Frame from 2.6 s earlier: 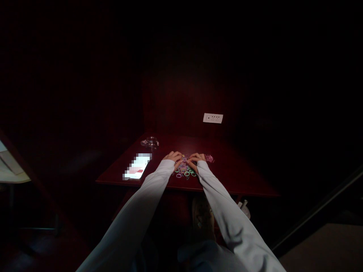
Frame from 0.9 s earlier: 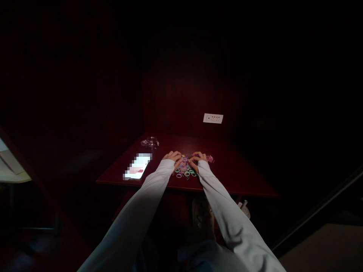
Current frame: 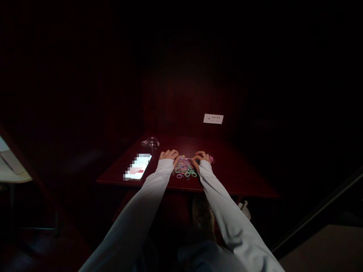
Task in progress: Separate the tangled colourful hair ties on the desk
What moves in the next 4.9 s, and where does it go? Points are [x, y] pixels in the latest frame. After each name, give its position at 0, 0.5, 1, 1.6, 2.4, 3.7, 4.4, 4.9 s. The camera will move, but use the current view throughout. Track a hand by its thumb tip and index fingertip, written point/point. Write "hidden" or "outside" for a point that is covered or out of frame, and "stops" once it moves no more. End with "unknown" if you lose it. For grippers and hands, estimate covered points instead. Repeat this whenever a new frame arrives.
thin pale purple hair tie: [185, 157] [186, 157] [186, 157] [186, 157] [186, 158] [207, 158] hidden hidden
left hand: [178, 156]/[179, 157] [176, 155]/[177, 157] [175, 155]/[176, 156] [179, 158]/[180, 160] [181, 160]/[182, 161] [180, 159]/[181, 161] [181, 164]/[182, 164] [180, 163]/[185, 162]
right hand: [192, 159]/[191, 162] [194, 158]/[193, 161] [195, 158]/[194, 161] [190, 159]/[189, 162] [187, 159]/[187, 162] [210, 157]/[210, 159] [195, 155]/[191, 164] [197, 153]/[190, 159]

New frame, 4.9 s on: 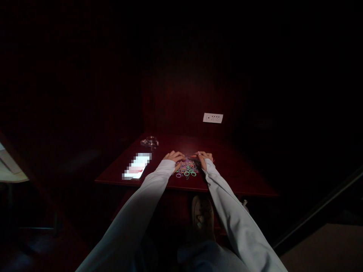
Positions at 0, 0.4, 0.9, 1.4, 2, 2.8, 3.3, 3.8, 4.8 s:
right hand: [197, 152]/[190, 159] [197, 152]/[191, 161] [194, 155]/[187, 161] [197, 152]/[192, 160] [197, 153]/[191, 161] [189, 158]/[187, 164] [186, 162]/[186, 164] [188, 159]/[189, 162] [188, 163]/[182, 161]

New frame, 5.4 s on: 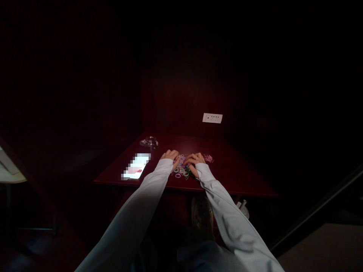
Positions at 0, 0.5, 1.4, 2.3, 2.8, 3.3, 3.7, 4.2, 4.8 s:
left hand: [178, 158]/[179, 159] [179, 158]/[179, 160] [179, 158]/[180, 160] [179, 157]/[178, 153] [178, 158]/[178, 155] [178, 158]/[177, 154] [178, 157]/[177, 153] [178, 155]/[177, 151] [176, 151]/[179, 153]
right hand: [188, 164]/[182, 165] [187, 164]/[181, 162] [187, 162]/[184, 160] [192, 161]/[187, 162] [192, 160]/[188, 161] [187, 159]/[184, 160] [192, 157]/[189, 159] [193, 153]/[190, 156] [197, 152]/[190, 157]

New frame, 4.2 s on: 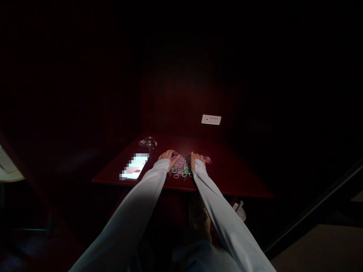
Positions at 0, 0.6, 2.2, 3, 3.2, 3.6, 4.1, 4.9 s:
left hand: [176, 156]/[175, 152] [174, 152]/[177, 154] [176, 155]/[177, 159] [177, 161]/[179, 158] [178, 166]/[178, 160] [177, 162]/[178, 161] stops
right hand: [191, 154]/[188, 157] [195, 153]/[188, 158] [192, 150]/[183, 159] [186, 156]/[181, 160] [185, 162]/[181, 160] [185, 161]/[181, 161] stops

